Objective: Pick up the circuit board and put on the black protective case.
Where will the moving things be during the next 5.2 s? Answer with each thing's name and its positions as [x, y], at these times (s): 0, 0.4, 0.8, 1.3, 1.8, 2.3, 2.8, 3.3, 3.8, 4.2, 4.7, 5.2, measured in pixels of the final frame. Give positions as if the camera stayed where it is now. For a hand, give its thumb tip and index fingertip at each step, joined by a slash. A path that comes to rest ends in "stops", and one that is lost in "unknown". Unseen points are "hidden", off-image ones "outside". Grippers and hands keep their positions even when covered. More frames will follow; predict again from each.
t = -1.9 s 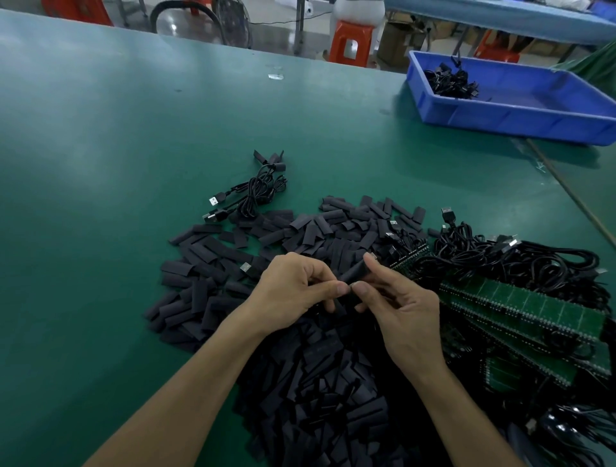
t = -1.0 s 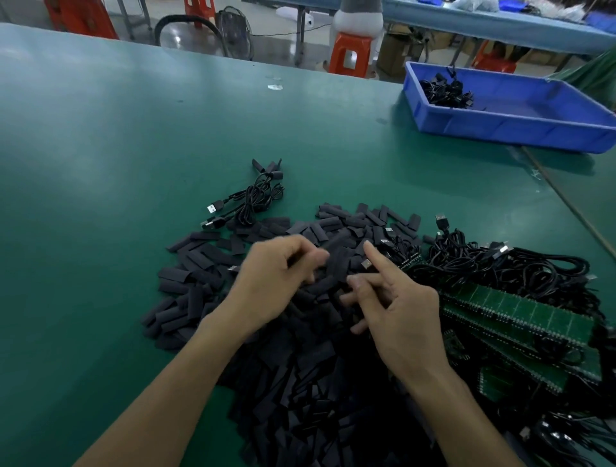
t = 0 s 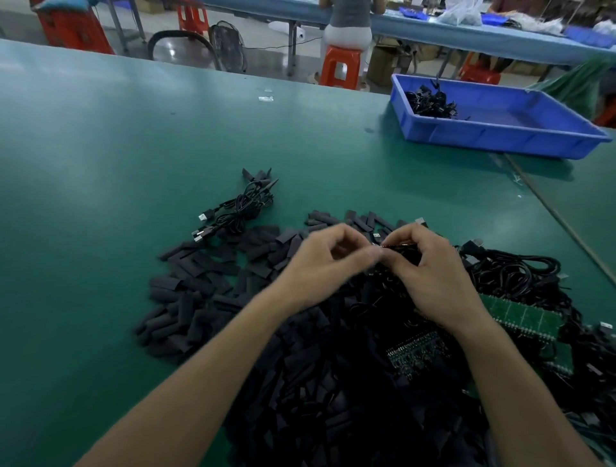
small circuit board with black USB cable: [379, 247] [370, 259] [376, 256] [357, 239] [231, 184] [286, 233] [274, 237] [297, 257] [318, 271] [317, 273] [317, 272] [316, 277]
black protective sleeve: hidden hidden hidden hidden hidden hidden hidden [329, 284] [347, 274] [348, 278] [344, 278] [338, 282]
green circuit board strip with cables: [399, 250] [388, 259] [394, 255] [390, 233] [416, 213] [383, 238] [351, 264] stops
left hand: [375, 251]/[369, 252] [376, 271]/[368, 268] [390, 266]/[379, 263] [349, 234]/[348, 239] [237, 171]/[244, 172] [288, 237]/[290, 210] [272, 244]/[279, 221] [304, 260]/[300, 262] [307, 258]/[305, 288] [307, 257]/[306, 292] [309, 255]/[308, 291] [318, 260]/[299, 294]
right hand: [374, 249]/[382, 249] [372, 260]/[374, 267] [377, 256]/[379, 263] [401, 222]/[404, 229] [423, 214]/[423, 217] [328, 278]/[324, 279] [291, 299]/[290, 294] [328, 282]/[316, 267] [338, 277]/[339, 260] [339, 278]/[338, 267] [333, 286]/[335, 262] [328, 287]/[323, 268]

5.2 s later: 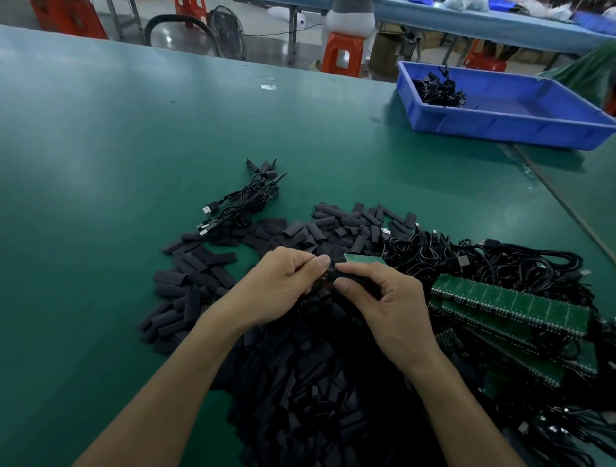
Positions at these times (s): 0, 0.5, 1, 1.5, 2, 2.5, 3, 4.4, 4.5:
small circuit board with black USB cable: [327, 272] [333, 269] [335, 274] [332, 276] [333, 279] [332, 280] [328, 269] [323, 264] [320, 257]
black protective sleeve: [350, 278] [356, 276] [358, 279] [355, 280] [355, 281] [352, 277] [344, 264] [360, 240] [356, 237]
left hand: [328, 255]/[309, 290] [326, 272]/[326, 269] [331, 275]/[330, 281] [326, 274]/[326, 288] [330, 279]/[327, 288] [332, 278]/[330, 290] [331, 272]/[328, 283] [329, 274]/[318, 262] [327, 259]/[312, 259]
right hand: [340, 283]/[335, 264] [346, 278]/[345, 262] [348, 278]/[344, 265] [344, 282]/[341, 264] [348, 279]/[343, 270] [343, 281]/[352, 249] [347, 276]/[359, 249] [367, 241]/[374, 238] [368, 236]/[375, 233]

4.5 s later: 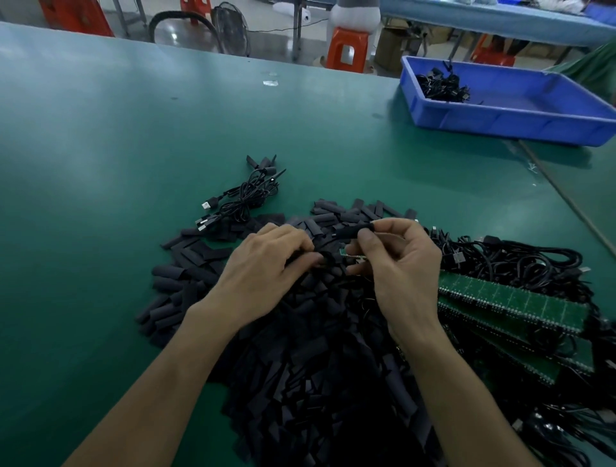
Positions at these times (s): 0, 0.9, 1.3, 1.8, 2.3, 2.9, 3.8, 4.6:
small circuit board with black USB cable: [316, 252] [260, 199] stops
black protective sleeve: [352, 232] [282, 186] stops
small circuit board with black USB cable: hidden [362, 228] [358, 237] [357, 230] [276, 181] [313, 245] [324, 252] [332, 256]
green circuit board strip with cables: hidden [383, 232] [380, 240] [382, 233] [378, 246] [356, 238] stops
left hand: [322, 254]/[309, 254] [355, 227]/[350, 227] [365, 249]/[355, 249] [360, 233]/[360, 245] [286, 174]/[299, 170] [307, 252]/[310, 245] [314, 249]/[317, 248] [323, 250]/[327, 256]
right hand: [364, 231]/[371, 228] [362, 236]/[366, 236] [355, 247]/[361, 247] [361, 241]/[365, 240] [364, 247]/[365, 238] [321, 269]/[321, 267] [345, 266]/[343, 248] [346, 265]/[350, 250]

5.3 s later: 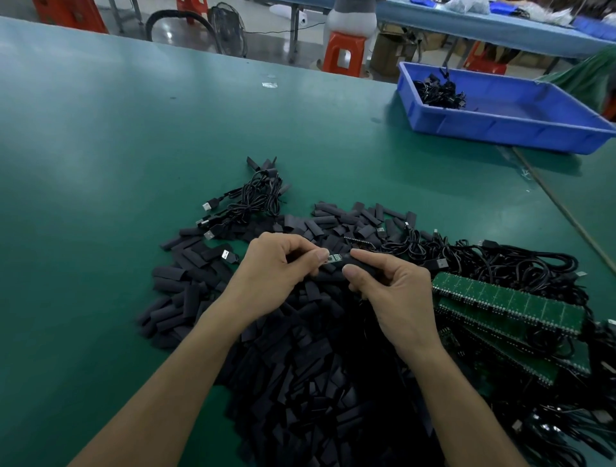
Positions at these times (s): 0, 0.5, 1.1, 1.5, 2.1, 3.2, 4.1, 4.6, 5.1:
small circuit board with black USB cable: [333, 258] [333, 258] [334, 259] [328, 265] [332, 267] [329, 269] [330, 274] [327, 262] [325, 263]
black protective sleeve: [360, 267] [360, 266] [359, 267] [355, 269] [359, 272] [356, 274] [353, 276] [345, 254] [344, 256]
left hand: [324, 248]/[324, 263] [324, 248]/[323, 262] [328, 250]/[327, 261] [326, 256]/[330, 262] [328, 255]/[321, 274] [324, 267]/[323, 276] [329, 269]/[332, 282] [328, 260]/[326, 277] [329, 266]/[328, 277]
right hand: [342, 268]/[350, 248] [343, 266]/[351, 248] [342, 268]/[349, 252] [342, 276]/[344, 253] [344, 276]/[346, 259] [341, 276]/[341, 260] [336, 279]/[338, 260] [350, 260]/[363, 239] [351, 261]/[359, 243]

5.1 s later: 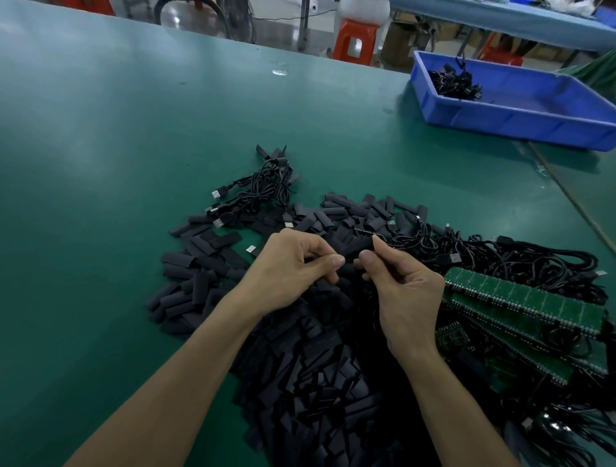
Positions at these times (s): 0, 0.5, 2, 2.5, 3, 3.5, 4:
small circuit board with black USB cable: [339, 253] [332, 249] [276, 189] stops
black protective sleeve: [357, 246] [358, 242] [301, 186] stops
small circuit board with black USB cable: hidden hidden [369, 226] [366, 209] [302, 175] [330, 208] [320, 245]
green circuit board strip with cables: [369, 231] hidden [385, 225] [391, 219] [396, 212] [382, 235] [382, 235]
left hand: [340, 257]/[338, 268] [348, 255]/[345, 257] [372, 236]/[366, 238] [372, 214]/[366, 217] [313, 174]/[322, 169] [326, 205]/[337, 186] [316, 236]/[315, 240]
right hand: [363, 252]/[372, 234] [367, 238]/[377, 231] [376, 221]/[376, 222] [390, 209]/[390, 210] [399, 203]/[399, 197] [346, 266]/[335, 250] [338, 272]/[344, 270]

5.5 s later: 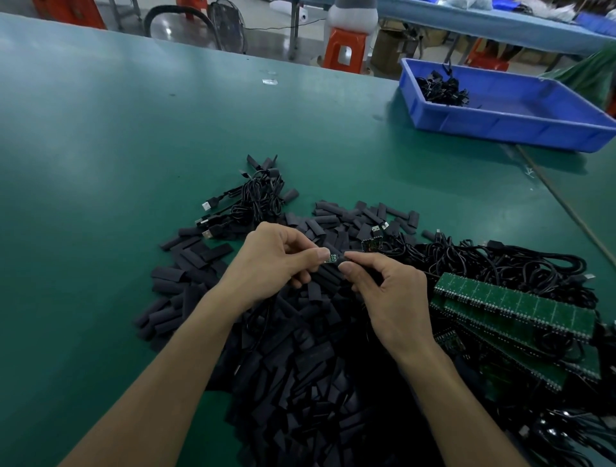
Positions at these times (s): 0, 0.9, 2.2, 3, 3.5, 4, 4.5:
black protective sleeve: [358, 267] [352, 270] [355, 270] [351, 269] [355, 268] [347, 253] [347, 254]
left hand: [328, 250]/[319, 260] [324, 255]/[319, 266] [331, 257]/[321, 280] [327, 264]/[325, 277] [328, 265]/[324, 275] stops
right hand: [341, 266]/[344, 251] [335, 274]/[337, 255] [341, 272]/[339, 253] [336, 277]/[344, 256] [341, 270]/[343, 256] [349, 257]/[365, 237] [353, 259]/[363, 238]

